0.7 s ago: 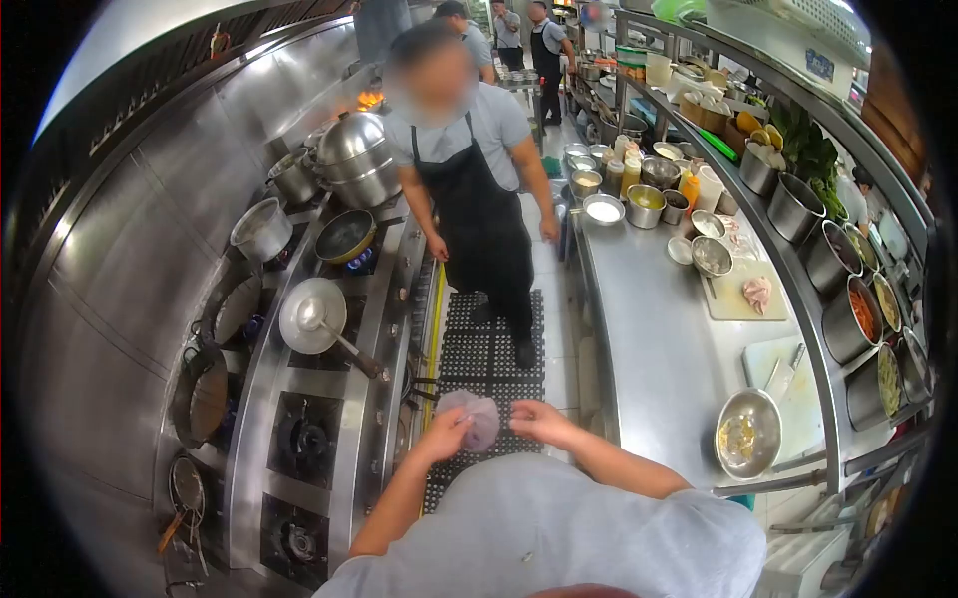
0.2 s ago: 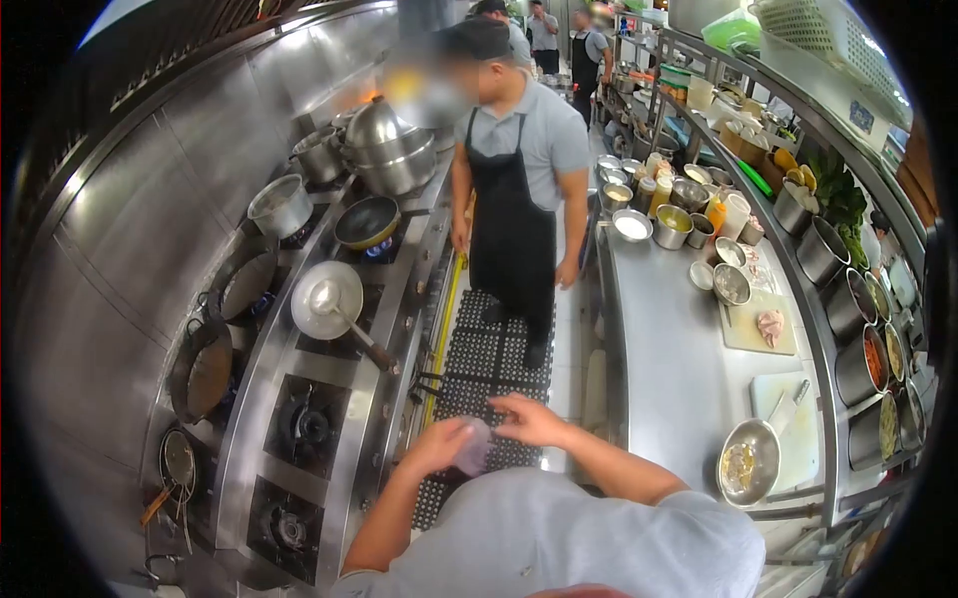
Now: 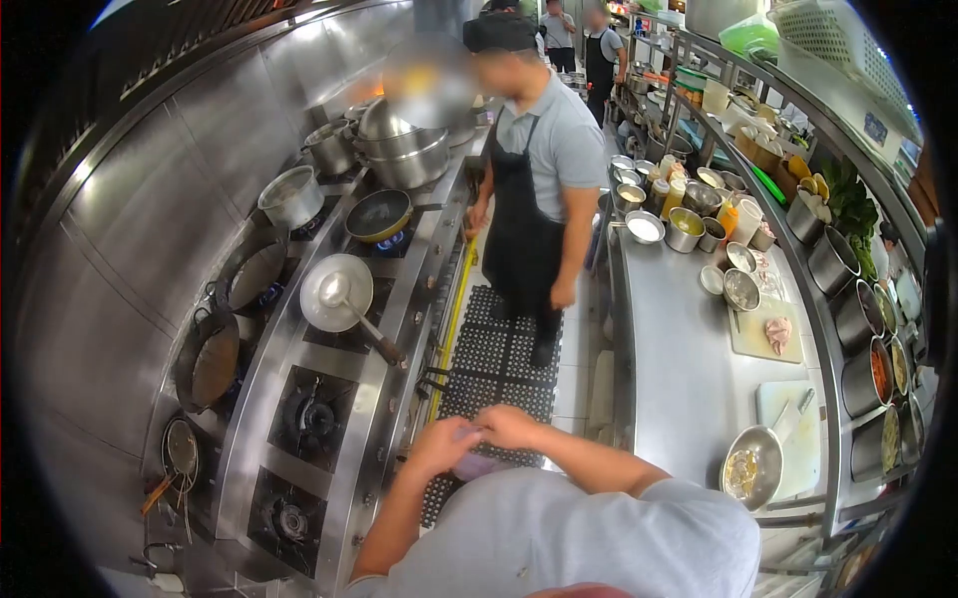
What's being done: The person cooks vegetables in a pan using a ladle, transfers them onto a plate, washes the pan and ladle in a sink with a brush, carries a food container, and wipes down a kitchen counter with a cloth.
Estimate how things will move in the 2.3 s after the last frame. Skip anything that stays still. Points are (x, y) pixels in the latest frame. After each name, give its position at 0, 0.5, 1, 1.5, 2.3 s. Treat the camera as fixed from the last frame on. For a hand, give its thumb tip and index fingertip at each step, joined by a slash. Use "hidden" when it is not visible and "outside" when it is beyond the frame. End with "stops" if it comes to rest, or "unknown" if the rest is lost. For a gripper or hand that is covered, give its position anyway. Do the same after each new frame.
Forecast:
light purple cloth: (476, 460) (449, 437) (457, 383) (491, 392) (502, 412)
left hand: (478, 435)/(470, 430) (417, 456)/(411, 450) (347, 381)/(399, 363) (446, 411)/(456, 384) (463, 407)/(472, 393)
right hand: (481, 436)/(469, 426) (491, 403)/(485, 402) (535, 316)/(500, 330) (551, 342)/(514, 362) (539, 402)/(525, 400)

